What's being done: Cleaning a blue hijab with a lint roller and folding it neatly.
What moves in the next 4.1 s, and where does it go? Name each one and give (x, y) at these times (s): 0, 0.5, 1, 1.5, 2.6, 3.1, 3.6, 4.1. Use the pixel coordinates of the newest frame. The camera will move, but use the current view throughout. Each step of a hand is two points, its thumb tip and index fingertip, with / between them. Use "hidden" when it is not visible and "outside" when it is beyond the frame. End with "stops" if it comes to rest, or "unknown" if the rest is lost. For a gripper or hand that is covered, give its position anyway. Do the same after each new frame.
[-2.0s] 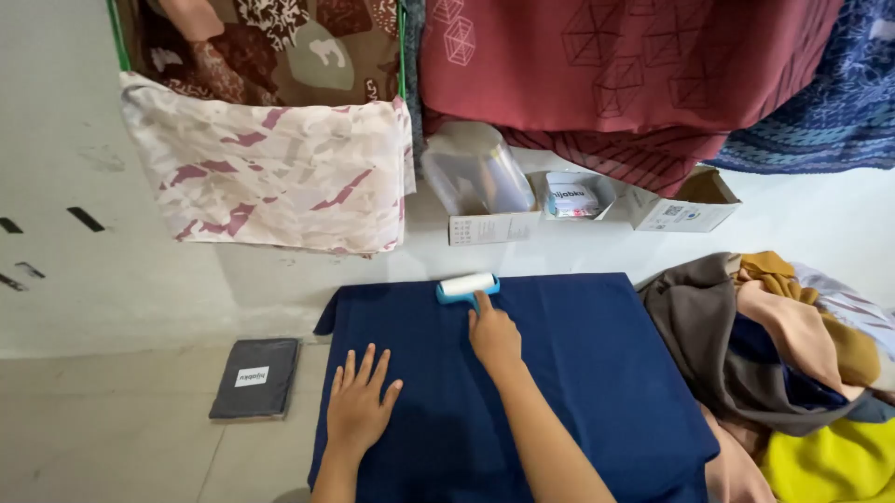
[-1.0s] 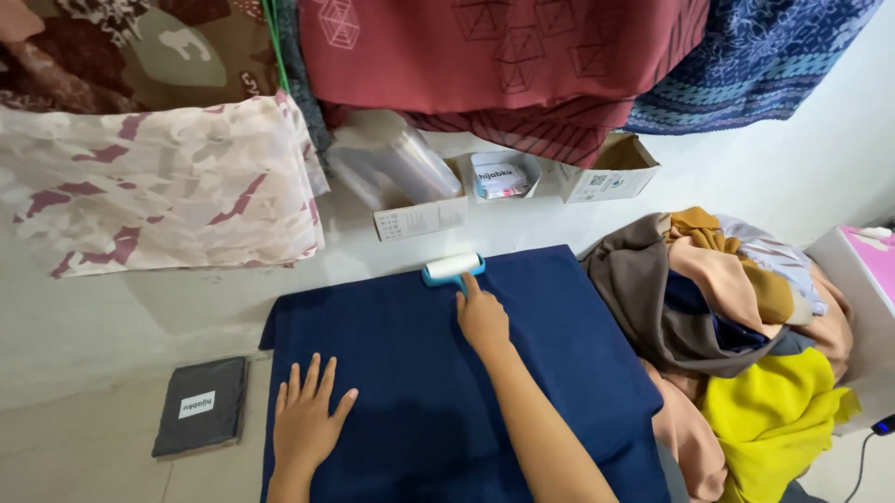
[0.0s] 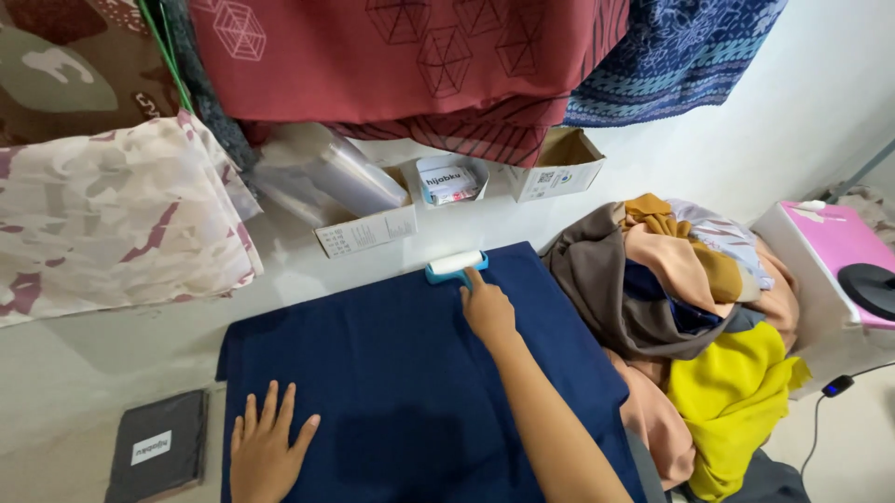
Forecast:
blue and white lint roller: (459, 271) (562, 425) (498, 261) (588, 418) (628, 409) (548, 315) (549, 323) (576, 369)
right hand: (463, 289)/(467, 268) (586, 478)/(584, 437) (503, 281)/(507, 260) (606, 469)/(608, 430) (655, 459)/(653, 415) (562, 340)/(559, 316) (566, 357)/(566, 325) (596, 394)/(590, 373)

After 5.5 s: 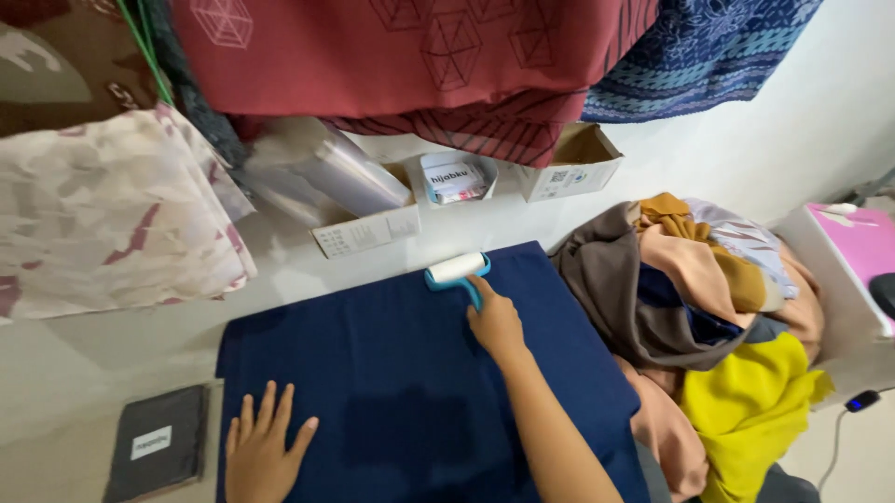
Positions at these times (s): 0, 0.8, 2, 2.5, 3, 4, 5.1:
blue and white lint roller: (460, 275) (520, 390) (454, 371) (402, 325) (480, 411) (483, 431) (471, 445)
left hand: (313, 423)/(289, 386) (319, 421)/(294, 385) (327, 420)/(300, 384) (327, 411)/(301, 378) (328, 409)/(303, 377) (313, 409)/(292, 383) (215, 414)/(222, 395)
right hand: (476, 309)/(471, 274) (551, 432)/(537, 389) (480, 410)/(469, 369) (412, 366)/(413, 328) (519, 442)/(498, 400) (436, 424)/(422, 380) (487, 431)/(493, 444)

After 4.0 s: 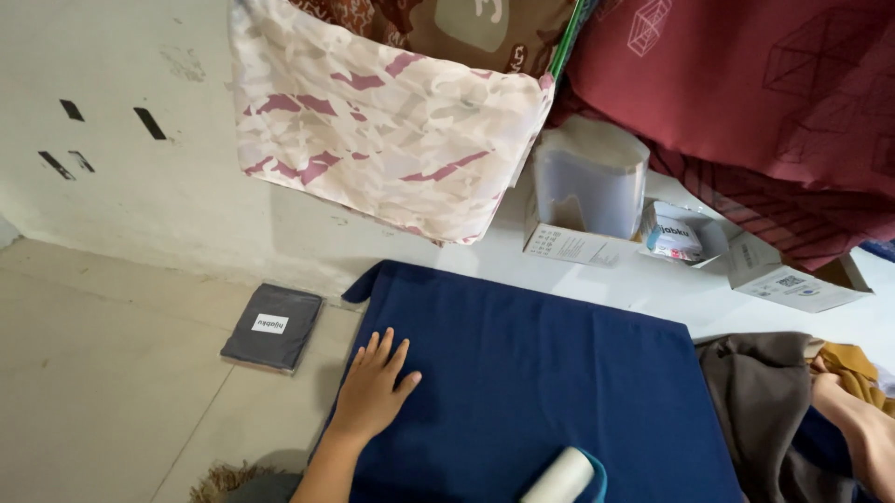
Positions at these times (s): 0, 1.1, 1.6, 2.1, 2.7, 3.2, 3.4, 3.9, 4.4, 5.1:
blue and white lint roller: (571, 483) (535, 487) (388, 334) (509, 493) (469, 302) outside (529, 400) (525, 373) (558, 417) (578, 493)
left hand: (419, 374)/(406, 341) (353, 336)/(359, 323) (327, 341)/(332, 327) (399, 363)/(400, 338) (425, 384)/(415, 347) stops
right hand: (523, 449)/(526, 401) (558, 483)/(556, 498) (401, 380)/(400, 339) outside/(539, 500) (465, 335)/(476, 305) outside (527, 451)/(542, 412) (524, 417)/(538, 383) (560, 467)/(573, 428) outside

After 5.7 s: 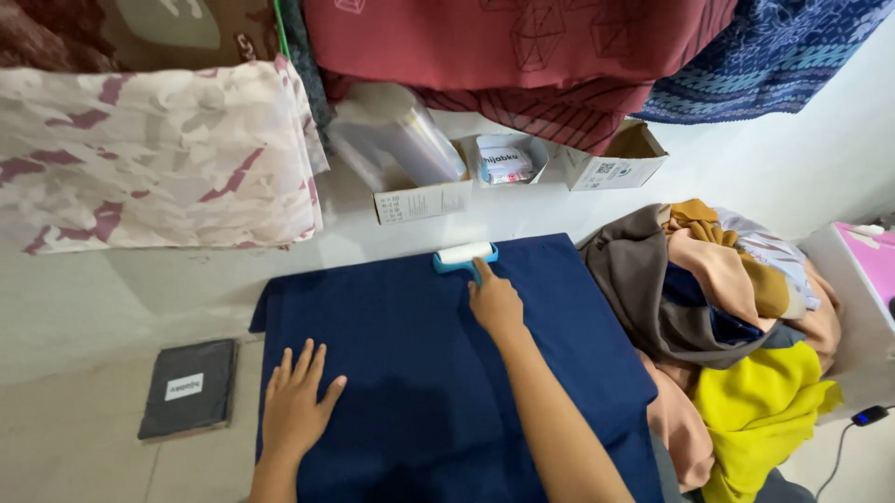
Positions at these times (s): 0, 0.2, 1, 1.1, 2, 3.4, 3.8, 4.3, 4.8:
blue and white lint roller: (467, 261) (480, 291) (500, 255) (498, 255) (534, 258) (581, 291) (637, 401) (433, 364) (316, 390)
left hand: (343, 379)/(322, 345) (341, 378)/(320, 345) (337, 380)/(318, 346) (335, 380)/(315, 346) (334, 378)/(312, 347) (330, 379)/(311, 346) (331, 384)/(313, 347) (289, 381)/(289, 359) (258, 382)/(256, 360)
right hand: (472, 284)/(476, 257) (486, 318)/(490, 292) (504, 277)/(511, 253) (506, 280)/(511, 255) (538, 282)/(544, 259) (589, 322)/(595, 293) (701, 449)/(683, 421) (470, 362)/(443, 355) (356, 381)/(324, 376)

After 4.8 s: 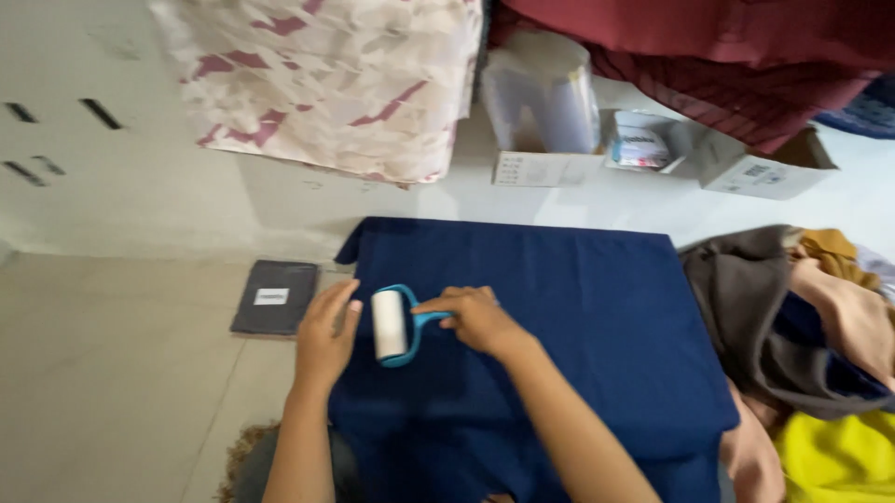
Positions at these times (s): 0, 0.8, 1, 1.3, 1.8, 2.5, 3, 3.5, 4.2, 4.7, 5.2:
blue and white lint roller: (401, 323) (681, 338) (499, 355) (436, 358) (716, 395) (813, 151) (811, 162) stops
navy blue hijab: (529, 352) (529, 352) (529, 352) (529, 352) (529, 352) (529, 352) (529, 352) (526, 283) (528, 325) (547, 423) (532, 426)
left hand: (357, 302)/(357, 282) (412, 320)/(404, 291) (402, 312)/(401, 289) (396, 314)/(402, 294) (400, 317)/(400, 296) (396, 310)/(396, 293) (397, 294)/(393, 271) (390, 229)/(384, 214) (380, 227)/(378, 224) (336, 380)/(340, 378) (327, 415)/(340, 412)
right hand: (439, 323)/(412, 312) (727, 367)/(700, 330) (546, 362)/(514, 347) (474, 366)/(468, 362) (775, 418)/(732, 387) (838, 185)/(857, 151) (714, 233)/(723, 268) (651, 254)/(654, 236) (671, 255)/(671, 245) (760, 419)/(742, 407) (700, 464)/(715, 435)

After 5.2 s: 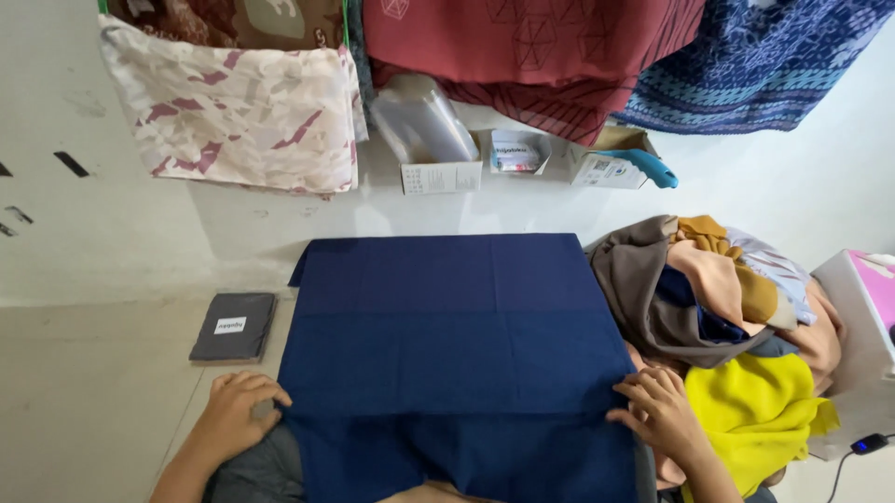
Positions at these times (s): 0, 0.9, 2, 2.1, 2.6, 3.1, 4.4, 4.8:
blue and white lint roller: (635, 158) (635, 158) (635, 158) (635, 158) (635, 158) (635, 158) (539, 228) (351, 265)
navy blue hijab: (459, 398) (457, 369) (458, 316) (456, 314) (457, 322) stops
left hand: (277, 414)/(289, 410) (308, 320)/(308, 322) (305, 220)/(299, 230) (320, 227)/(313, 233) (370, 243)/(359, 229) (384, 269)/(372, 251) (268, 278)/(272, 274) (277, 282)/(279, 273)
right hand: (607, 415)/(615, 388) (597, 314)/(597, 314) (610, 214)/(616, 221) (595, 222)/(602, 230) (519, 245)/(527, 231) (514, 262)/(519, 241) (556, 275)/(575, 246) (368, 284)/(366, 266)

